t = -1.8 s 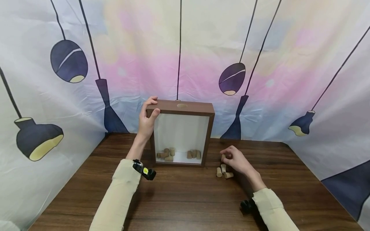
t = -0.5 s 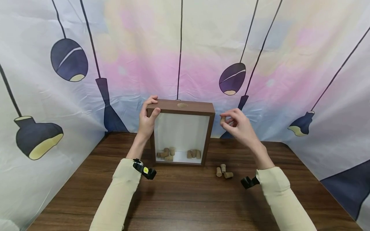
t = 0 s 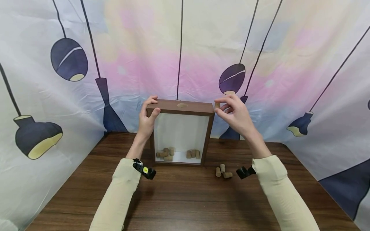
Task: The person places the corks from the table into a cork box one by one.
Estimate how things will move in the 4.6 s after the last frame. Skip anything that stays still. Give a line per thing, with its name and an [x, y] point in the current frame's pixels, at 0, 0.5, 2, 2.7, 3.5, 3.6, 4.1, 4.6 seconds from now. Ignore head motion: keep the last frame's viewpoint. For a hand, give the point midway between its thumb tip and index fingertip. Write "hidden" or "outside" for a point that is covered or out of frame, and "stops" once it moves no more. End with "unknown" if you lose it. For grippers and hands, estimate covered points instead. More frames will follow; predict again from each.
tan cork: [217, 106] [198, 99] hidden hidden hidden hidden hidden hidden
right hand: [210, 106] [191, 100] [202, 110] [216, 134] [217, 157] [217, 159] [218, 166] [218, 166]

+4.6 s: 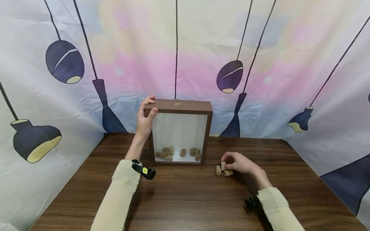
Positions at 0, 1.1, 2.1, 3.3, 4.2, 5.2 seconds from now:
pale cork: [223, 166] [216, 140] [188, 102] hidden hidden hidden
right hand: [218, 165] [214, 140] [184, 100] [180, 101] [214, 129] [212, 165]

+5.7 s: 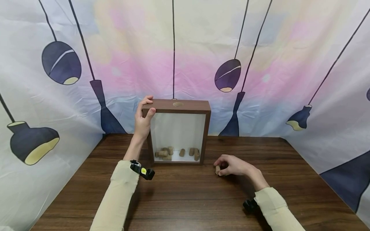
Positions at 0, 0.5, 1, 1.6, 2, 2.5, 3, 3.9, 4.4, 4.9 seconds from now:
tan cork: [217, 169] [217, 166] [216, 159] [216, 152] [216, 142] [212, 128] [198, 111] [181, 100] [180, 100] [179, 103]
right hand: [212, 170] [211, 166] [210, 160] [211, 152] [211, 143] [208, 129] [194, 112] [174, 101] stops

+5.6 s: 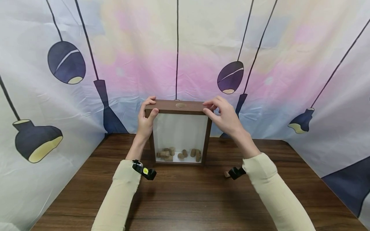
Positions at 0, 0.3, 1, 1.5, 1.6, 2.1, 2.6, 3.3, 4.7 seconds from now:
tan cork: [227, 174] [227, 174] [227, 174] [227, 174] [227, 174] [227, 174] [228, 173] [227, 170] [207, 112]
right hand: [199, 108] [209, 118] [213, 143] [214, 157] [214, 159] [220, 168] [223, 175] [221, 171] [204, 112]

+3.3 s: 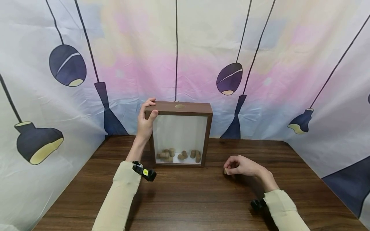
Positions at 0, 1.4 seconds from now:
tan cork: [227, 171] [206, 113]
right hand: [221, 171] [203, 113]

